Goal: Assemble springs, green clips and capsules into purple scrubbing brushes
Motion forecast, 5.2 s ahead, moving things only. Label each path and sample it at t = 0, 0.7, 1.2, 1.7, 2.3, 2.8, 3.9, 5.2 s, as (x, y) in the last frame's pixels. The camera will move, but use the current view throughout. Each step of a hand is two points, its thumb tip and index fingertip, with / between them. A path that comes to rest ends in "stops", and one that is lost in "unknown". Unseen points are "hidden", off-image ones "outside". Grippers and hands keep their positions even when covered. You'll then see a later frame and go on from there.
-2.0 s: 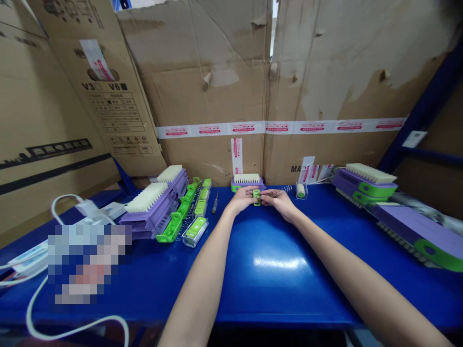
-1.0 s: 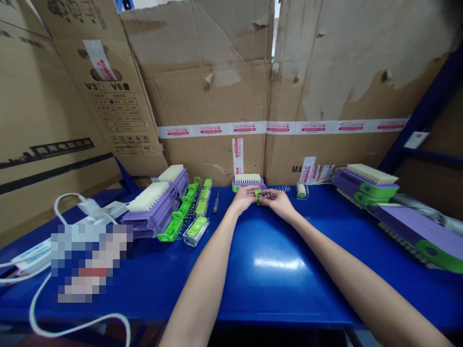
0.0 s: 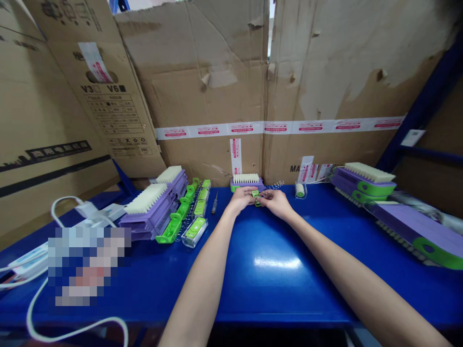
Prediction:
metal coil spring: (272, 188) (273, 188) (275, 190) (274, 190) (273, 188) (270, 193) (264, 196) (270, 201)
left hand: (262, 200)/(259, 189) (260, 199)/(261, 189) (259, 199)/(262, 191) (259, 201)/(260, 192) (260, 201)/(261, 192) (260, 200)/(262, 193) (261, 205)/(263, 193) (259, 208)/(266, 199)

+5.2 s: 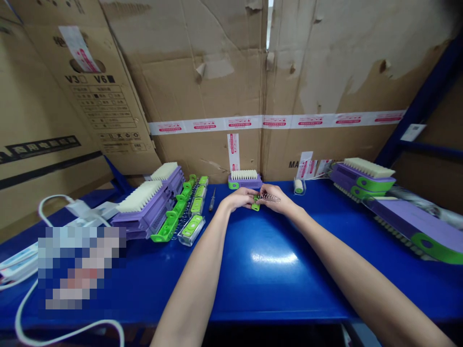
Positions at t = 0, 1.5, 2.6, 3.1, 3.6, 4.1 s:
metal coil spring: (268, 198) (265, 194) (266, 195) (264, 198) (267, 195) (266, 180)
left hand: (257, 205)/(264, 196) (254, 205)/(260, 194) (257, 206)/(265, 199) (258, 206)/(264, 198) (258, 205)/(262, 196) (254, 194)/(252, 190)
right hand: (257, 203)/(263, 198) (256, 202)/(259, 196) (254, 205)/(258, 201) (255, 205)/(259, 200) (257, 205)/(259, 201) (257, 199)/(255, 188)

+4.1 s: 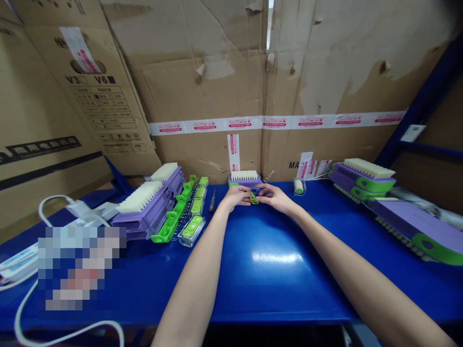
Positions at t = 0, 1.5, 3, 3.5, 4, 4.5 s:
green plastic clip: (254, 199) (258, 191) (280, 186) (279, 186) (283, 182) hidden
metal coil spring: (266, 180) (262, 168) (277, 168) (278, 169) hidden hidden
purple scrubbing brush: (245, 179) (245, 179) (252, 187) (253, 190) (252, 184) (249, 174)
left hand: (254, 195)/(253, 191) (253, 187)/(255, 189) (257, 189)/(238, 173) (260, 194)/(245, 182) (261, 191)/(245, 179) (252, 188)/(239, 173)
right hand: (257, 199)/(255, 189) (254, 191)/(255, 188) (269, 184)/(269, 187) (271, 182)/(272, 187) (276, 178)/(274, 180) unknown

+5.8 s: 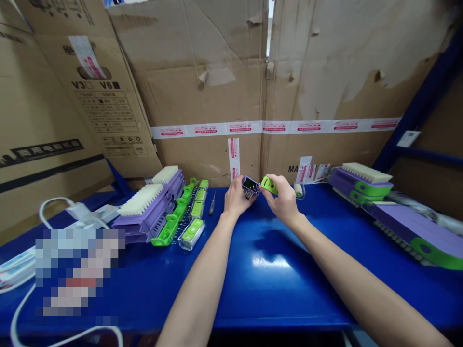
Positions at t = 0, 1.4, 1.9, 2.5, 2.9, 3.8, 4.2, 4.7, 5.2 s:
green plastic clip: (270, 185) (253, 193) (256, 188) (253, 191) (255, 190) stops
right hand: (262, 189)/(264, 178) (253, 196)/(255, 188) (257, 192)/(256, 184) (253, 195)/(254, 187) (258, 188)/(256, 187) (258, 188)/(255, 186) (260, 185)/(254, 186) (259, 188)/(254, 187) (265, 181)/(259, 182)

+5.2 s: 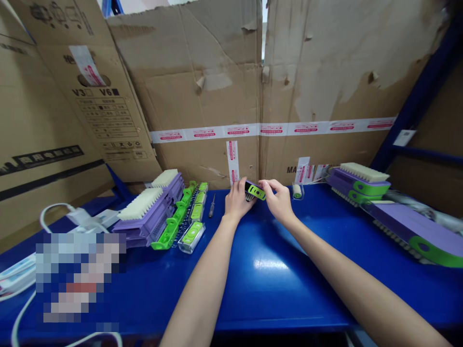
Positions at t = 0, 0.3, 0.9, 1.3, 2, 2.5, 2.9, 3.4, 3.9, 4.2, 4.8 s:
right hand: (263, 183)/(257, 184) (264, 184)/(259, 186) (266, 183)/(261, 186) (258, 190)/(256, 192) (257, 191)/(256, 187) (255, 196)/(250, 186) (254, 194)/(251, 185) (254, 194)/(250, 186) (252, 193)/(249, 191) (252, 193)/(249, 190) (254, 194)/(257, 185)

